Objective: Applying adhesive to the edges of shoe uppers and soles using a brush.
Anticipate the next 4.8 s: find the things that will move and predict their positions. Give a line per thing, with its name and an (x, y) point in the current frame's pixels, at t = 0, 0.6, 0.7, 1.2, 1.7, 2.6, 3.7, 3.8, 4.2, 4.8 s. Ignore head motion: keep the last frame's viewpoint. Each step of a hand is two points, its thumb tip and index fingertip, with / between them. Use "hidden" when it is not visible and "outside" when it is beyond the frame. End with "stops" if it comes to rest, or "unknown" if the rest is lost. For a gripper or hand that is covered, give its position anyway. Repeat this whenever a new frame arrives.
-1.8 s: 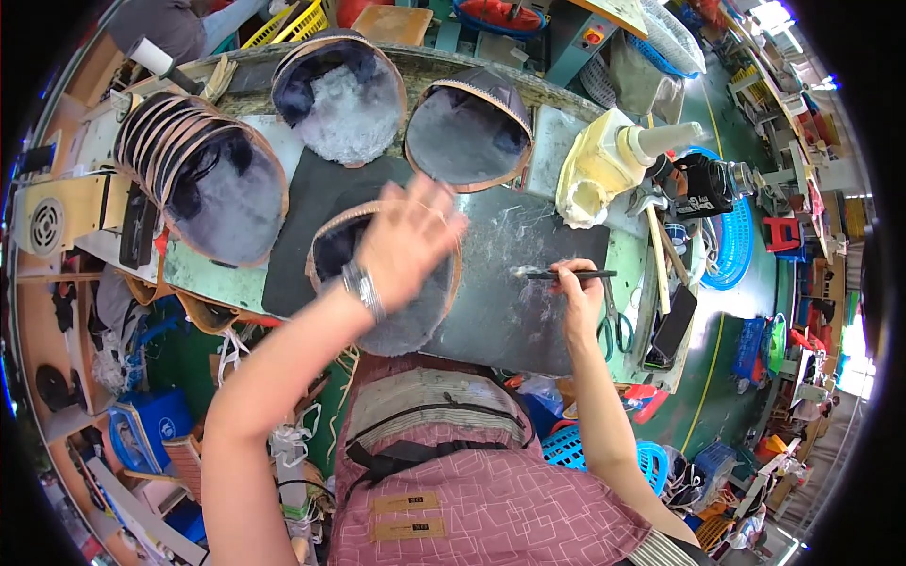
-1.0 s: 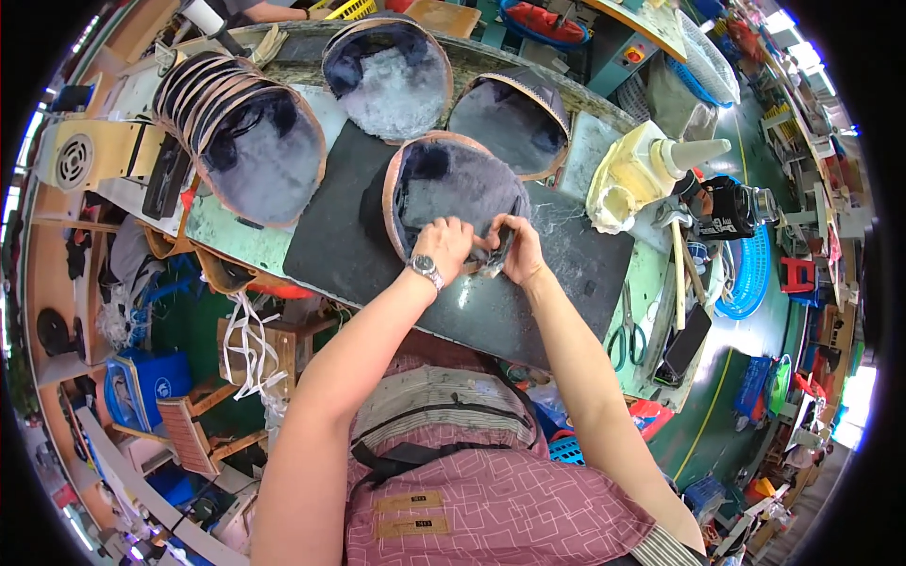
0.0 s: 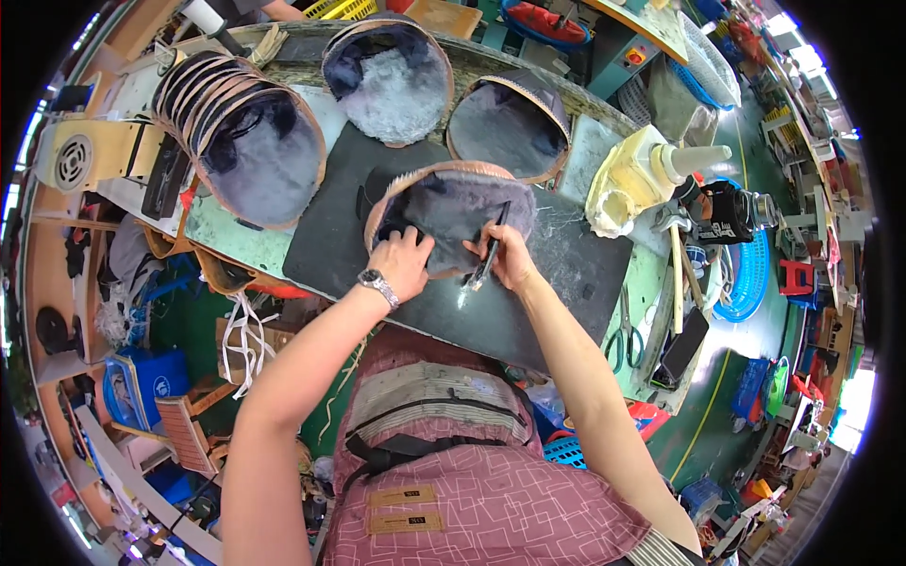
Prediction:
black-handled glue brush: (490, 249) (480, 278) (509, 284) (512, 265) (484, 278) (459, 285) (450, 217) (450, 212) (474, 277) (486, 291)
fur-lined black shoe upper: (510, 125) (510, 125) (510, 125) (510, 125) (510, 125) (510, 125) (409, 236) (397, 255) (418, 223) (412, 246)
left hand: (419, 264)/(423, 242) (435, 274)/(440, 258) (433, 263)/(434, 252) (431, 236)/(433, 230) (423, 267)/(437, 252) (424, 264)/(421, 254) (286, 104)/(250, 67) (373, 222)/(368, 196) (444, 299)/(439, 282) (418, 259)/(416, 254)
right hand: (490, 228)/(486, 238) (482, 250)/(478, 256) (519, 256)/(514, 262) (491, 260)/(505, 259) (492, 267)/(490, 272) (458, 279)/(470, 281) (451, 186)/(450, 183) (410, 198)/(417, 199) (431, 261)/(433, 265) (458, 285)/(464, 275)

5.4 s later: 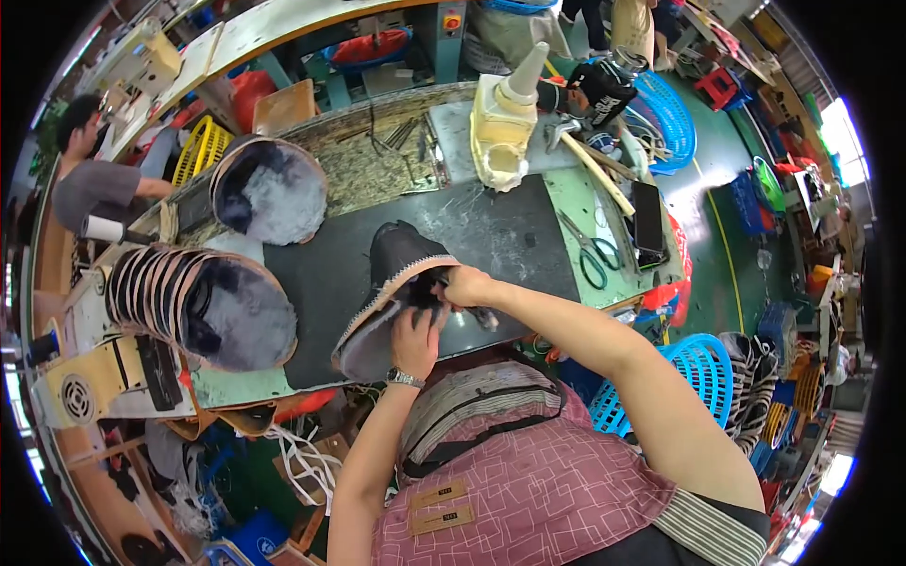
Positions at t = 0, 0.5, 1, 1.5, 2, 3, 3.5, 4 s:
black-handled glue brush: (470, 306) (533, 169) (526, 190) (477, 264) (518, 228) (436, 324) (435, 337) (423, 339)
fur-lined black shoe upper: (394, 297) (385, 284) (402, 285) (394, 288) (377, 307) (393, 276) (387, 284) (381, 324)
left hand: (437, 327)/(429, 304) (444, 286)/(430, 265) (430, 261)/(421, 255) (423, 281)/(433, 275) (344, 262)/(351, 232) (397, 297)/(392, 292) (400, 316)/(402, 306) (382, 357)/(370, 342)
right hand: (444, 299)/(445, 295) (527, 177)/(526, 172) (533, 167)/(534, 183) (471, 268)/(481, 258) (519, 221)/(519, 223) (428, 329)/(437, 319) (438, 323)/(438, 329) (419, 333)/(425, 334)

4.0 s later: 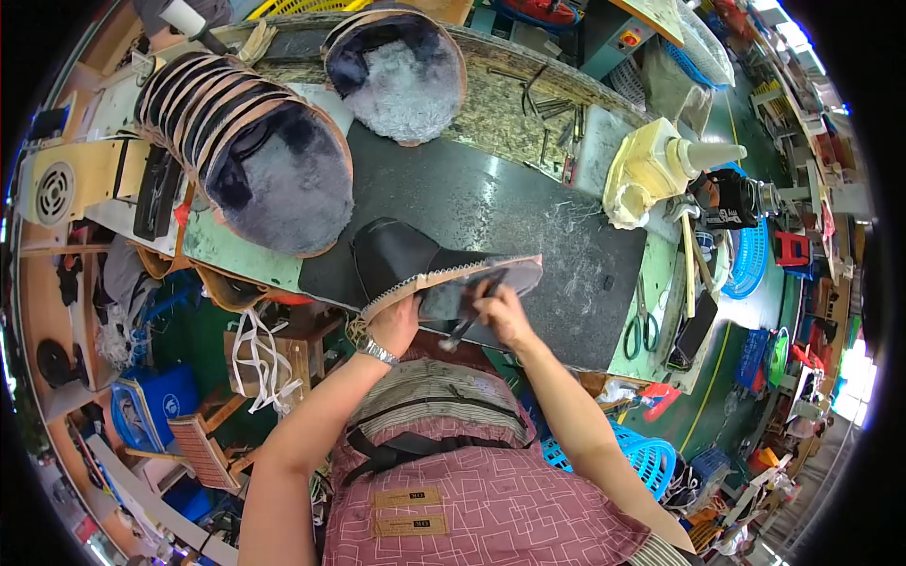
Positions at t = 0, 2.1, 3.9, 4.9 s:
black-handled glue brush: (471, 311) (668, 200) hidden hidden
long nested stack of shoe uppers: (243, 147) (243, 147) (261, 130) (394, 524)
left hand: (414, 303)/(411, 281) (402, 283)/(393, 255) (152, 92)/(142, 90) (421, 495)/(433, 493)
right hand: (473, 304)/(475, 308) (660, 196)/(667, 196) (373, 98)/(366, 92) (334, 516)/(339, 522)

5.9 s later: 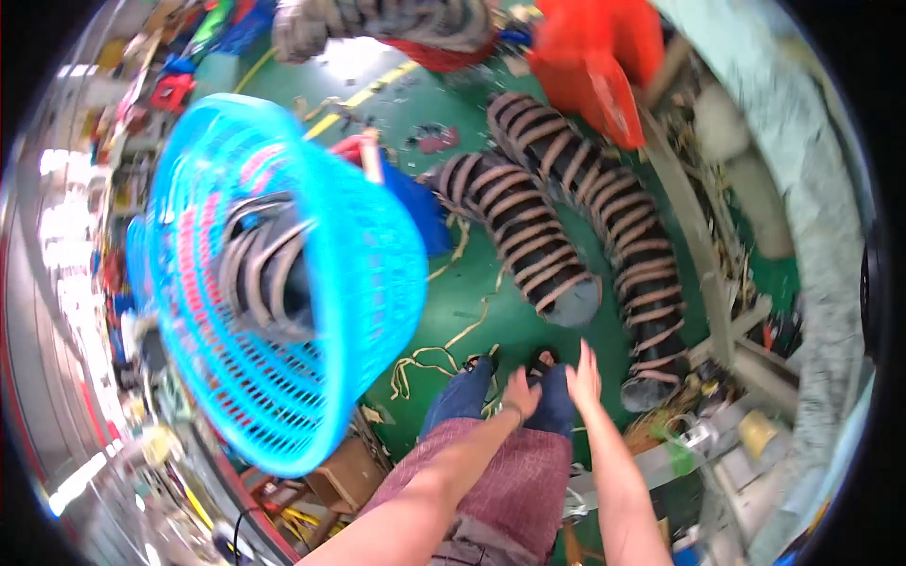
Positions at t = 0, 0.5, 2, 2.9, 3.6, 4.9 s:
short nested stack of shoe uppers: (269, 269) (269, 269) (171, 258) (219, 501) stops
fur-lined black shoe upper: hidden hidden hidden (238, 512) (228, 528) (252, 499)
left hand: (538, 384)/(519, 364) (308, 446)/(289, 415) (169, 286)/(171, 278) (222, 531)/(224, 536) (233, 535)/(222, 527) (251, 485)/(239, 484)
right hand: (571, 367)/(587, 338) (526, 438)/(534, 395) (181, 326)/(199, 296) (239, 520)/(226, 507) (213, 505)/(202, 500) (238, 484)/(237, 482)

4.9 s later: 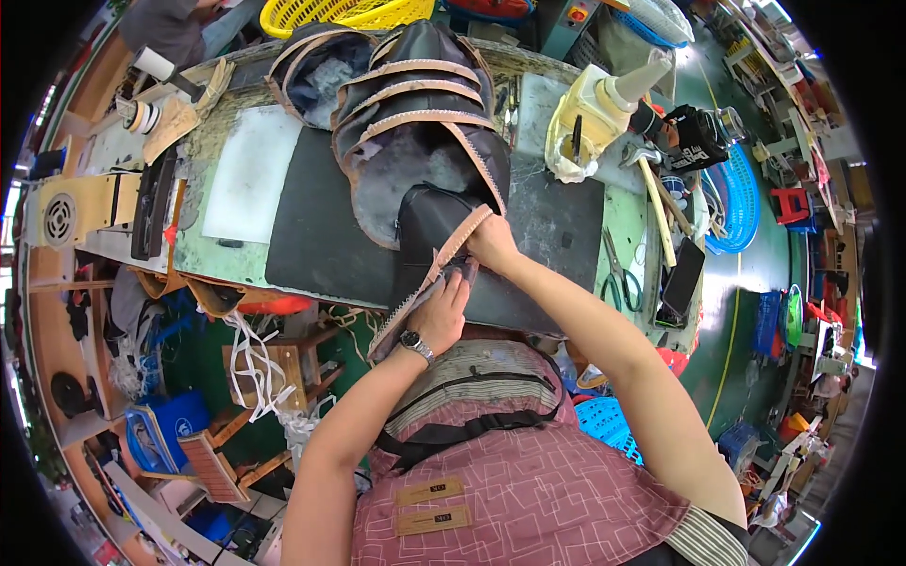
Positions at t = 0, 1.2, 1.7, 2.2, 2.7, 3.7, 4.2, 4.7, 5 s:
black-handled glue brush: (576, 139) (620, 151) (465, 286) (571, 267) (513, 301) (489, 304) (504, 299) (502, 293) (469, 320)
fur-lined black shoe upper: (428, 258) (409, 268) (414, 270) (404, 267) (473, 245) (470, 244) (468, 262) (463, 248) (440, 284)
left hand: (459, 313)/(466, 282) (450, 277)/(462, 256) (453, 252)/(450, 235) (476, 318)/(491, 299) (450, 263)/(461, 233) (460, 267)/(462, 261) (450, 299)/(456, 290) (445, 285)/(441, 260) (431, 304)/(426, 287)
right hand: (459, 239)/(461, 233) (623, 131)/(626, 150) (454, 293)/(469, 281) (565, 263)/(575, 263) (527, 269)/(523, 279) (478, 300)/(490, 300) (518, 278)/(515, 288) (513, 270)/(510, 280) (464, 306)/(464, 308)

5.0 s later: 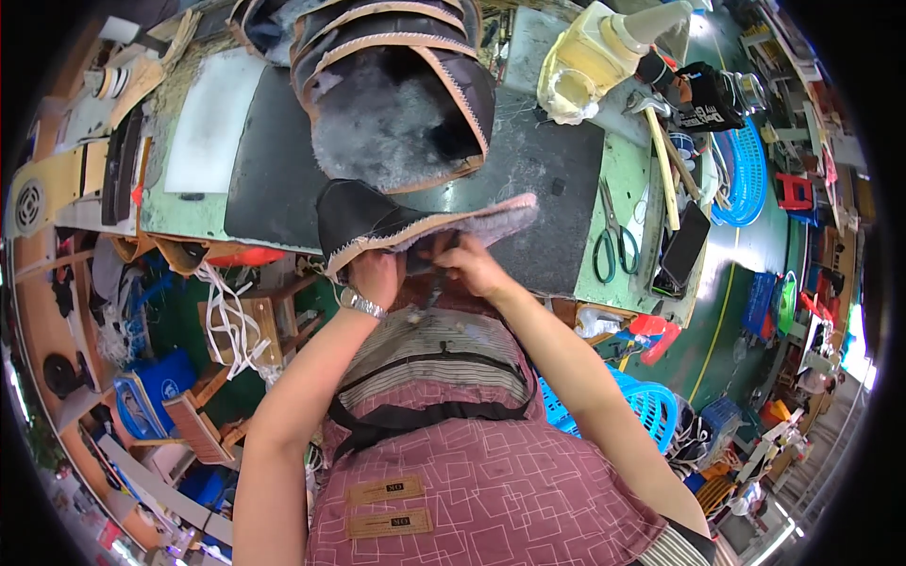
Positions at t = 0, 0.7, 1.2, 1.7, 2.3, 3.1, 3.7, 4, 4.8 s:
black-handled glue brush: (442, 272) (441, 266) (544, 114) hidden hidden (585, 177) (589, 229) (574, 240) (567, 258)
fur-lined black shoe upper: (413, 229) (425, 218) (421, 221) (224, 180) (168, 162) stops
fur-lined black shoe upper: (402, 120) (402, 120) (402, 120) (396, 203) (424, 200) (425, 212) (419, 201) (395, 222) (487, 192)
fur-lined black shoe upper: hidden hidden hidden (338, 96) (366, 120) stops
left hand: (402, 252)/(396, 233) (406, 230)/(393, 227) (411, 287)/(427, 255) (138, 176)/(133, 150) (474, 212)/(476, 194) (471, 182)/(471, 167) (453, 247)/(467, 226) (356, 148)/(372, 123) (461, 249)/(471, 226)
right hand: (436, 256)/(436, 257) (430, 277)/(442, 265) (494, 122)/(530, 103) (472, 142)/(465, 119) (490, 204)/(475, 151) (600, 158)/(591, 166) (584, 223)/(594, 226) (583, 230)/(584, 232) (589, 227)/(576, 240)

